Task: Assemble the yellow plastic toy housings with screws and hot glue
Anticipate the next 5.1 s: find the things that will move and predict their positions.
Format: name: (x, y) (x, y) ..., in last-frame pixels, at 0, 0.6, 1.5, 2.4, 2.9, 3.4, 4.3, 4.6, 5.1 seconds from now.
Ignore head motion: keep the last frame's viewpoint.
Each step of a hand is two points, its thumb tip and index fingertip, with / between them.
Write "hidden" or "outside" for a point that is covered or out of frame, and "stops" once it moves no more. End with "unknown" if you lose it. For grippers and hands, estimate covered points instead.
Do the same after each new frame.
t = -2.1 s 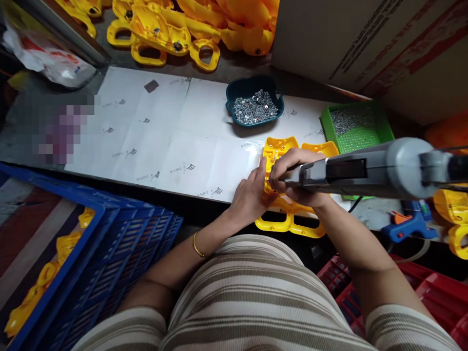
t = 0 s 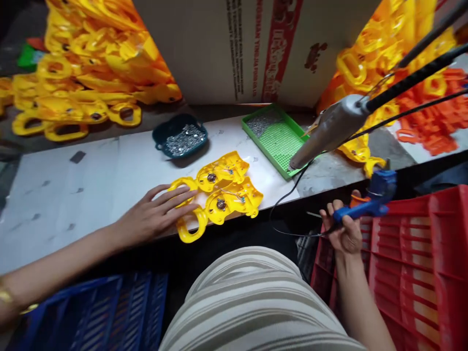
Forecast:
blue hot glue gun: (368, 203) (292, 199) (285, 200) (285, 200) (286, 201) (288, 197) (266, 162) (262, 162) (262, 161)
yellow toy housing with handle: (218, 175) (211, 174) stops
yellow toy housing with handle: (227, 204) (215, 206) (213, 201) (215, 204) (215, 204) (216, 206) (216, 199) stops
left hand: (180, 217)/(199, 207) (254, 213)/(247, 179) (251, 213)/(245, 176) (252, 212)/(245, 176) (252, 212)/(244, 175) (254, 213)/(245, 177) (240, 171)/(225, 146) stops
right hand: (340, 215)/(344, 200) (286, 218)/(280, 211) (282, 217)/(277, 217) (283, 218)/(284, 225) (283, 220)/(283, 223) (283, 214)/(276, 214) (262, 176)/(260, 182) (258, 174)/(257, 181) (258, 174)/(261, 186)

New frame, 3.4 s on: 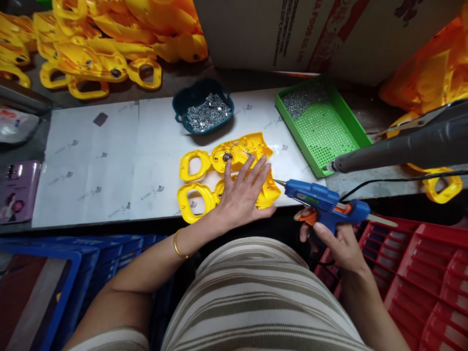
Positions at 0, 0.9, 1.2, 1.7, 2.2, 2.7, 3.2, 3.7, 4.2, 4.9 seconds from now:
blue hot glue gun: (325, 203) (303, 153) (298, 151) (297, 150) (298, 152) (297, 150) (297, 150) (297, 151) (321, 205) (426, 177)
yellow toy housing with handle: (233, 156) (232, 155) (232, 153) (230, 152) (230, 152) (231, 152) (230, 152) (232, 153) (227, 153) (224, 150)
left hand: (275, 209)/(272, 166) (266, 158)/(253, 125) (267, 158)/(253, 125) (267, 158)/(254, 125) (266, 157)/(254, 125) (266, 158)/(253, 125) (266, 158)/(253, 126) (266, 158)/(253, 125) (264, 154)/(251, 123) (262, 148)/(250, 119)
right hand: (314, 221)/(302, 216) (296, 170)/(288, 176) (291, 167)/(285, 173) (290, 167)/(289, 180) (291, 168)/(288, 178) (289, 166)/(288, 177) (290, 166)/(291, 179) (291, 166)/(289, 174) (309, 216)/(303, 211) (407, 176)/(393, 180)

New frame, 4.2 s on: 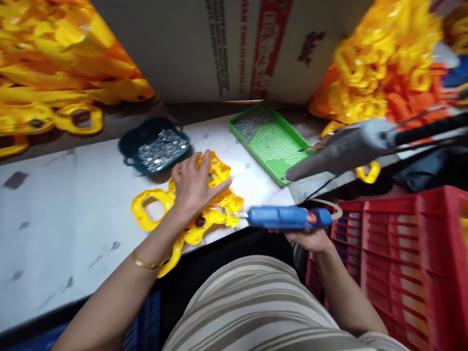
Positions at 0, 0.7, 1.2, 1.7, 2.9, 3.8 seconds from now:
blue hot glue gun: (287, 217) (349, 171) (340, 172) stops
yellow toy housing with handle: (206, 219) (206, 219) (206, 219) (213, 223) (211, 229) (213, 227)
left hand: (231, 179)/(213, 152) (228, 174)/(210, 149) (230, 178)/(209, 151) (217, 237)/(193, 211) (232, 215)/(232, 206) (233, 211)/(233, 213)
right hand: (280, 230)/(277, 225) (345, 173)/(339, 178) (334, 187)/(334, 183) (313, 211)/(311, 199) (248, 208)/(245, 206) (257, 200)/(249, 193)

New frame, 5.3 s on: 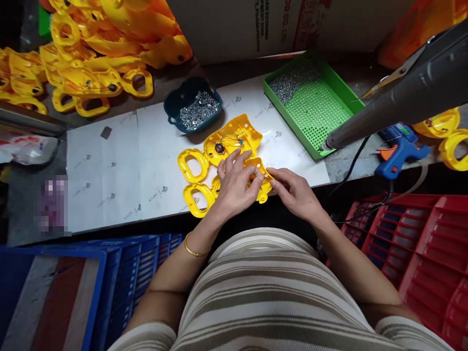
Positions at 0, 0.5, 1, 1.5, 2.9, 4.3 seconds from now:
yellow toy housing with handle: (235, 185) (234, 185) (232, 188) (236, 198) (235, 190) (235, 190)
left hand: (260, 177)/(259, 181) (260, 176)/(258, 180) (257, 188)/(258, 188) (256, 200)/(259, 199) (221, 147)/(217, 137) (250, 130)/(251, 128)
right hand: (270, 182)/(263, 171) (269, 183)/(263, 172) (260, 183)/(259, 180) (262, 197)/(258, 185) (237, 126)/(232, 128) (254, 126)/(247, 126)

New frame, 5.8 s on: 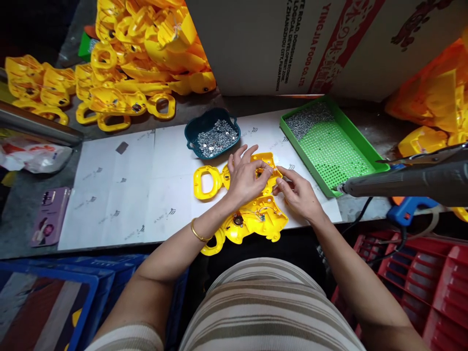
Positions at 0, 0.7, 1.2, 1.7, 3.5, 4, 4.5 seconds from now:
yellow toy housing with handle: (245, 176) (243, 177) (246, 173) (242, 201) outside outside hidden
yellow toy housing with handle: (247, 220) (247, 220) (247, 220) (247, 220) (114, 29) (105, 35) hidden
left hand: (271, 170)/(267, 175) (266, 170)/(266, 174) (266, 165)/(263, 155) (271, 188)/(263, 169) outside/(98, 21) (95, 29)/(101, 42) outside/(69, 350)
right hand: (276, 180)/(274, 167) (268, 167)/(265, 170) (265, 163)/(265, 161) (266, 186)/(262, 177) unknown

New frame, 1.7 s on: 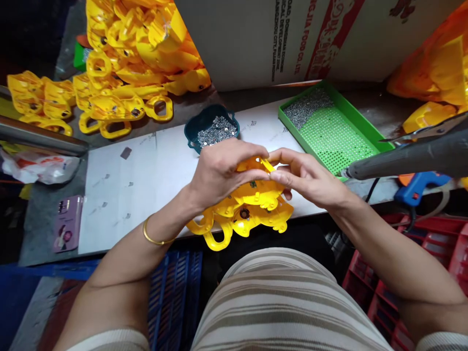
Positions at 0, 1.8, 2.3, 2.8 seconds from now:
yellow toy housing with handle: (245, 190) outside (49, 0) hidden
yellow toy housing with handle: (252, 214) (104, 35) (96, 41) hidden
left hand: (273, 177)/(264, 160) (76, 6)/(88, 28) (86, 36)/(93, 49) (122, 347)/(99, 343)

